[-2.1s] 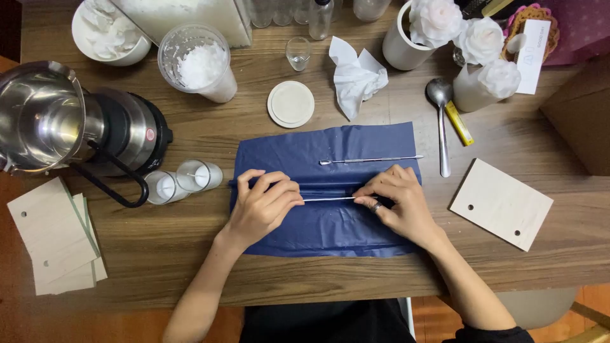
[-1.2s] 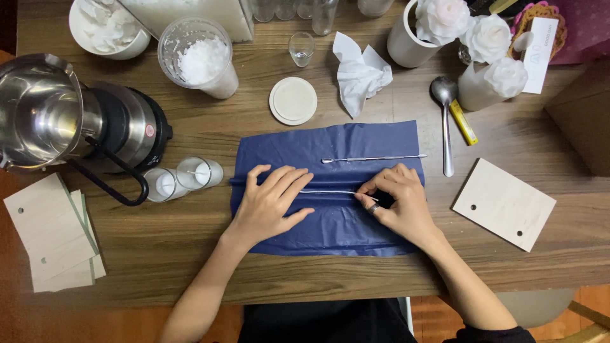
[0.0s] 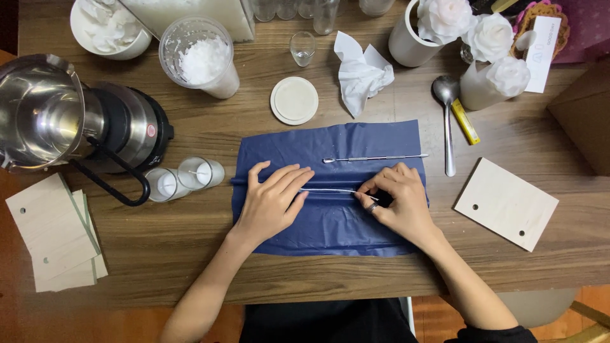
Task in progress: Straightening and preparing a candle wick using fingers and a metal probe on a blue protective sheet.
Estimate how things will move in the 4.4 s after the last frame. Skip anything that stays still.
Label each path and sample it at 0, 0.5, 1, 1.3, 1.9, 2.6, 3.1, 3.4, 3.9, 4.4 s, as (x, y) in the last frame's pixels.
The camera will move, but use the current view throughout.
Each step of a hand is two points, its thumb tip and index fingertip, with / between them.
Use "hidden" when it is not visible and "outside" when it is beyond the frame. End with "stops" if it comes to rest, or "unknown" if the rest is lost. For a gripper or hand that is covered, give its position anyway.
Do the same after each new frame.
white candle wick: (334, 190) (334, 190) (334, 189) (334, 190) (334, 190) (335, 190) (338, 192) (350, 191) (355, 193) (355, 195)
left hand: (307, 191)/(315, 174) (302, 186)/(313, 173) (302, 186)/(312, 174) (304, 187)/(313, 174) (305, 187)/(311, 173) (302, 187)/(306, 179) (325, 194)/(326, 189) (343, 195)/(345, 188) (349, 190)/(350, 190) (350, 191)/(349, 192)

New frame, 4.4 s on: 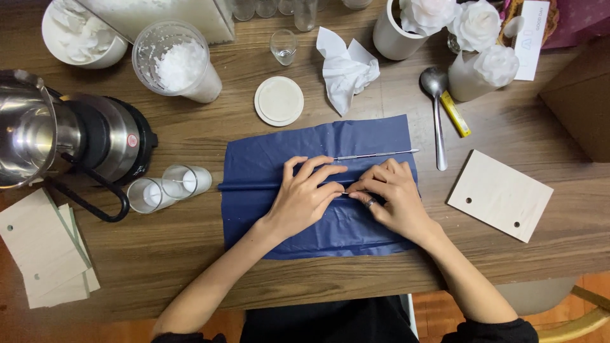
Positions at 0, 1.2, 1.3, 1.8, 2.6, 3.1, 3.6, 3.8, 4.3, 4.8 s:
white candle wick: (345, 193) (323, 191) stops
left hand: (340, 190)/(340, 191) (293, 207)/(293, 189) (293, 202)/(293, 188) (292, 195)/(295, 182) (297, 205)/(294, 192) (300, 210)/(292, 196) (295, 205)/(285, 199) (295, 203)/(285, 200) (295, 205)/(286, 198) (292, 197)/(286, 196)
right hand: (352, 194)/(353, 192) (354, 192)/(357, 189) (357, 193)/(360, 190) (361, 194)/(365, 192) (348, 204)/(350, 197) (346, 204)/(350, 195) (350, 198)/(351, 197) (349, 196)/(350, 196) stops

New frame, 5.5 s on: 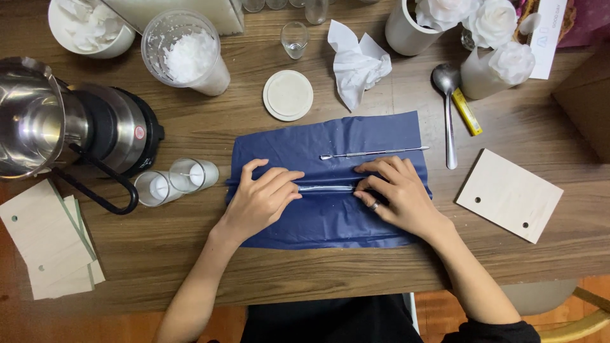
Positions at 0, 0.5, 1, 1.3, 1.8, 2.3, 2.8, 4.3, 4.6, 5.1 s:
right hand: (358, 190)/(360, 190) (374, 190)/(383, 188) (373, 193)/(377, 193) (372, 187)/(377, 187) (374, 184)/(379, 185) (375, 182)/(382, 185) (373, 180)/(379, 182) (310, 221)/(304, 187) stops

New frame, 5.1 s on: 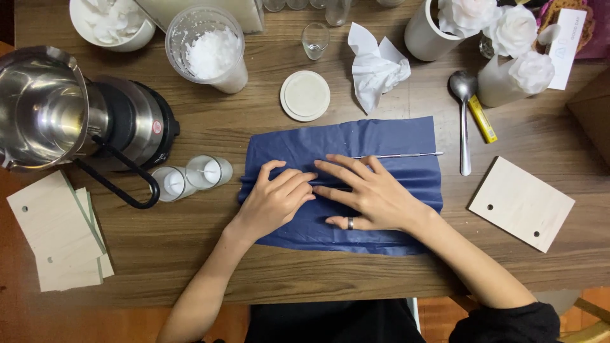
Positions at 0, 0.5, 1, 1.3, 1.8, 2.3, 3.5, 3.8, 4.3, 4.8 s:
left hand: (315, 193)/(305, 192) (315, 193)/(305, 192) (316, 195)/(310, 192) (322, 198)/(326, 179) (326, 191)/(326, 180) (331, 189)/(329, 182) (334, 186)/(336, 185) (334, 185)/(334, 185) (334, 186)/(334, 186) (323, 188)/(321, 185)
right hand: (325, 221)/(318, 190) (323, 218)/(317, 191) (358, 203)/(362, 177) (356, 199)/(361, 179) (356, 194)/(357, 180) (353, 192)/(356, 181) (343, 188)/(347, 185) stops

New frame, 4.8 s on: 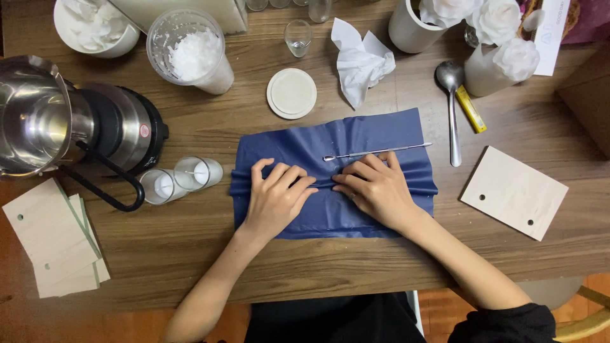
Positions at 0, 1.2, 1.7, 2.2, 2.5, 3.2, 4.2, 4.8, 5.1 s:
left hand: (314, 185)/(311, 182) (309, 185)/(306, 183) (312, 185)/(312, 183) (324, 188)/(322, 182) (325, 183)/(324, 184) stops
right hand: (335, 186)/(340, 180) (346, 184)/(351, 179) (352, 187)/(358, 176) (343, 190)/(349, 180) (339, 183)/(344, 181) (337, 183)/(344, 188) (337, 182)/(347, 188) (335, 191)/(343, 184) (335, 186)/(344, 185)

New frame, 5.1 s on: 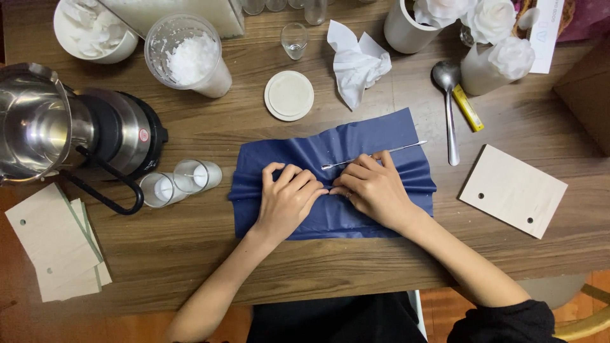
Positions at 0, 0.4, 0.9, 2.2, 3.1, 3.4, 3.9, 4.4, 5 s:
left hand: (325, 187)/(320, 188) (322, 195)/(316, 181) (312, 186)/(310, 188) (328, 201)/(325, 184) (334, 189)/(331, 189) (344, 190)/(339, 188) (344, 188)/(340, 188) (343, 188)/(341, 190) (333, 190)/(331, 191)
right hand: (333, 187)/(342, 186) (334, 197)/(340, 189) (350, 195)/(346, 196) (349, 198)/(353, 175) (351, 193)/(355, 183) (350, 189)/(357, 186) (351, 187)/(359, 188) stops

